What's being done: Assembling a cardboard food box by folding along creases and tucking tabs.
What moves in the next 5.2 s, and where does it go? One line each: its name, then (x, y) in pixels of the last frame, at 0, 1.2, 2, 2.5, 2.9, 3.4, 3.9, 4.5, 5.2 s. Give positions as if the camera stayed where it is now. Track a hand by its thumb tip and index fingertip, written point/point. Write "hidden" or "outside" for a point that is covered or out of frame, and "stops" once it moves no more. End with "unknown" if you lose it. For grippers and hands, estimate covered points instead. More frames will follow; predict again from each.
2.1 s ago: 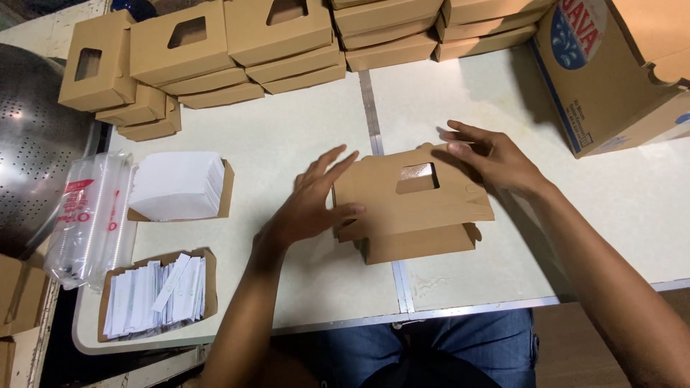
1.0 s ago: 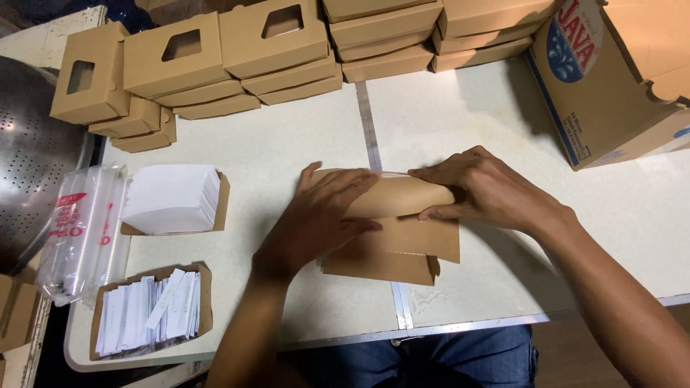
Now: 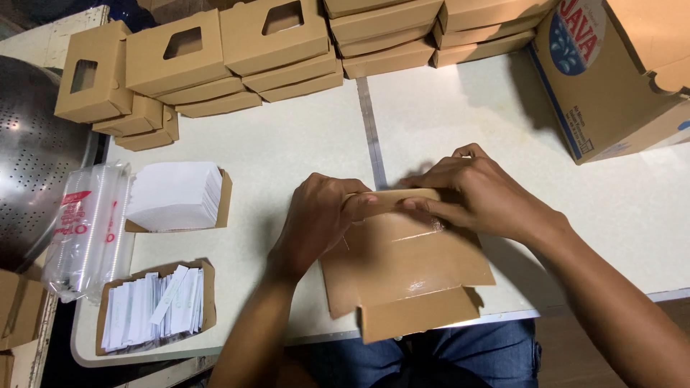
brown cardboard food box blank with window: (403, 250) (417, 265) (413, 271) (408, 281) (392, 276) (401, 290) (392, 280) (406, 282) (416, 289)
left hand: (375, 194)/(374, 200) (369, 198)/(368, 203) (346, 182)/(352, 180) (347, 188)/(345, 189) (345, 186)/(351, 183) (347, 200)/(350, 204) (338, 191)/(341, 194) (395, 176)/(394, 176) (410, 188)/(409, 188)
right hand: (408, 208)/(408, 198) (440, 182)/(443, 188) (442, 179)/(441, 187) (389, 198)/(397, 185) (369, 175)/(385, 193) (360, 196)/(367, 205) (434, 180)/(441, 172) (411, 182)/(418, 176) (410, 191)/(412, 182)

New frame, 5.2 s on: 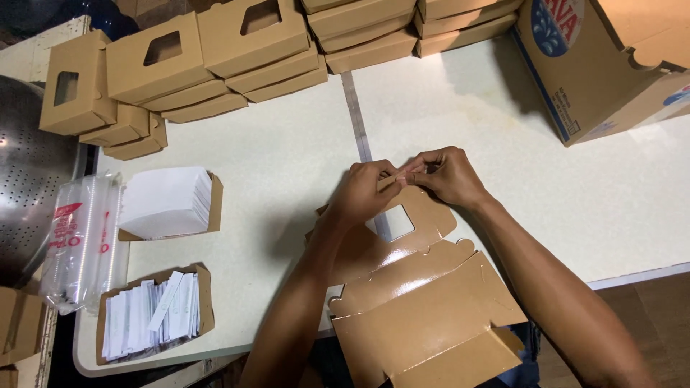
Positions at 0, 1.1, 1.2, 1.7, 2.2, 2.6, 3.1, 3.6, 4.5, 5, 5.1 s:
brown cardboard food box blank with window: (410, 280) (427, 271) (430, 271) (443, 274) (442, 281) (442, 285) (441, 284) (443, 271) (452, 192) stops
left hand: (398, 180)/(397, 180) (371, 181)/(390, 150) (382, 194)/(395, 177) (382, 187)/(382, 185) (370, 217)/(385, 204) (381, 231)/(384, 204) (392, 230)/(397, 206) (390, 234)/(393, 196) (384, 270)/(387, 241) (381, 240)/(379, 238) (383, 235)/(386, 216)
right hand: (399, 183)/(400, 173) (412, 201)/(409, 181) (411, 198)/(405, 181) (412, 203)/(407, 195) (404, 227)/(402, 206) (382, 251)/(403, 202) (388, 247)/(402, 204) (393, 239)/(393, 194) (414, 269)/(420, 250) (412, 242)/(422, 244) (415, 238)/(417, 228)

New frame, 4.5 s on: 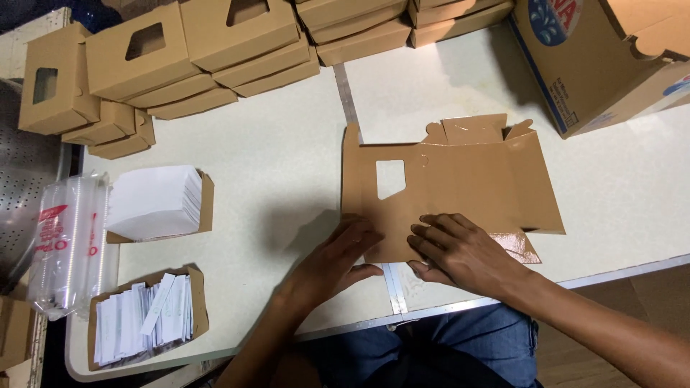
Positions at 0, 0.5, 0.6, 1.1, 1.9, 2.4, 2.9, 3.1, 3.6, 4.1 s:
brown cardboard food box blank with window: (448, 189) (448, 189) (448, 189) (447, 186) (449, 186) (388, 197) (386, 192) (376, 182) (340, 172) (340, 174)
left hand: (380, 269)/(382, 239) (377, 237)/(375, 236) (378, 233)/(381, 214) (384, 236)/(384, 231) (388, 241)/(371, 212) (268, 189)/(271, 159) (390, 309)/(373, 245) (379, 271)/(368, 230) (389, 198)/(383, 198) (366, 200)/(368, 222)
right hand: (410, 266)/(417, 247) (408, 240)/(418, 242) (411, 235)/(413, 226) (409, 236)/(411, 219) (409, 234)/(420, 192) (475, 183)/(469, 170) (468, 204)/(467, 183) (448, 205)/(456, 172) (424, 218)/(404, 204) (399, 251)/(393, 218)

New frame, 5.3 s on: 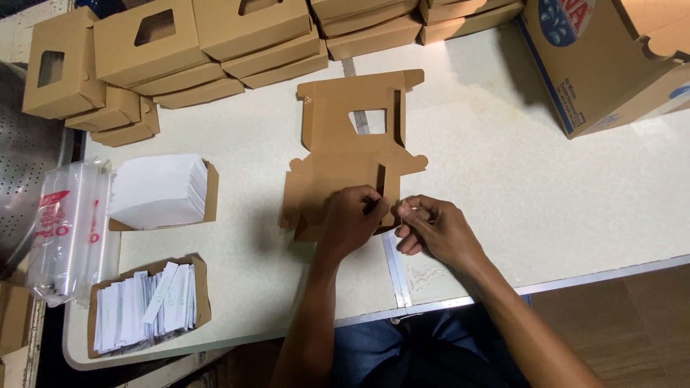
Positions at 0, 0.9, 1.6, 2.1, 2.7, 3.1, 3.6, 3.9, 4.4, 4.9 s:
brown cardboard food box blank with window: (347, 164) (349, 166) (349, 163) (348, 163) (348, 159) (351, 160) (361, 161) (362, 158) (362, 164) (360, 157)
left hand: (381, 199)/(382, 207) (384, 197)/(385, 210) (391, 199)/(383, 208) (393, 200)/(386, 207) (391, 199)/(383, 204) (391, 200)/(384, 198) (399, 202)/(394, 189) (416, 231)/(413, 208) (402, 237)/(405, 212) (413, 232)/(392, 181)
right hand: (397, 208)/(395, 215) (391, 210)/(401, 225) (397, 203)/(396, 217) (397, 201)/(397, 214) (401, 206)/(404, 197) (401, 224)/(401, 207) (413, 220)/(408, 190) (412, 218)/(407, 187) (409, 228)/(407, 201) (405, 221)/(403, 194)

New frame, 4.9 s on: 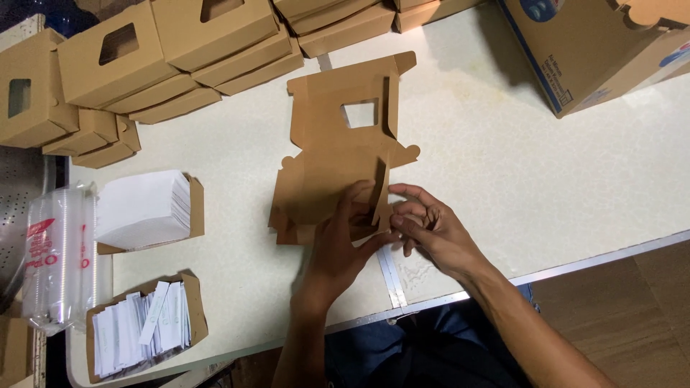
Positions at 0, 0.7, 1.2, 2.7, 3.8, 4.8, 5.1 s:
brown cardboard food box blank with window: (337, 158) (337, 168) (328, 173) (335, 172) (328, 173) stops
left hand: (397, 233)/(372, 181) (370, 203)/(370, 216) (359, 198)/(364, 210) (370, 202)/(370, 217) (374, 209)/(373, 225) (362, 204)/(360, 225) (363, 206)/(365, 224)
right hand: (390, 220)/(388, 192) (392, 231)/(385, 231) (399, 221)/(385, 225) (391, 219)/(385, 221) (379, 235)/(378, 216) (380, 233)/(379, 219) (380, 237)/(378, 224)

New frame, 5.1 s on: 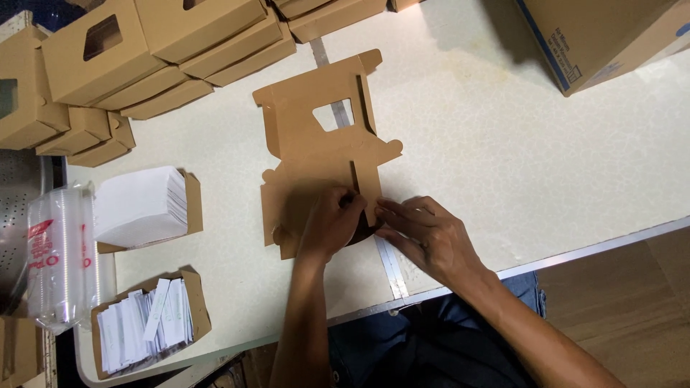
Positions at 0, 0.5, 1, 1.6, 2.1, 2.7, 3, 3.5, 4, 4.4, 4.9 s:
left hand: (361, 197)/(364, 215) (376, 201)/(370, 196) (386, 205)/(375, 194) (381, 204)/(371, 194) (375, 207)/(370, 197) (374, 206)/(372, 195) (373, 196)/(377, 192) (388, 211)/(387, 199) (405, 212)/(414, 175) (398, 214)/(408, 163) (333, 253)/(331, 252)
right hand: (378, 229)/(376, 216) (383, 229)/(382, 216) (379, 229)/(380, 217) (378, 230)/(376, 215) (375, 236)/(374, 216) (371, 239)/(379, 201) (387, 233)/(385, 200) (389, 227)/(385, 210) (417, 214)/(416, 163) (410, 203)/(424, 135) (366, 278)/(364, 239)

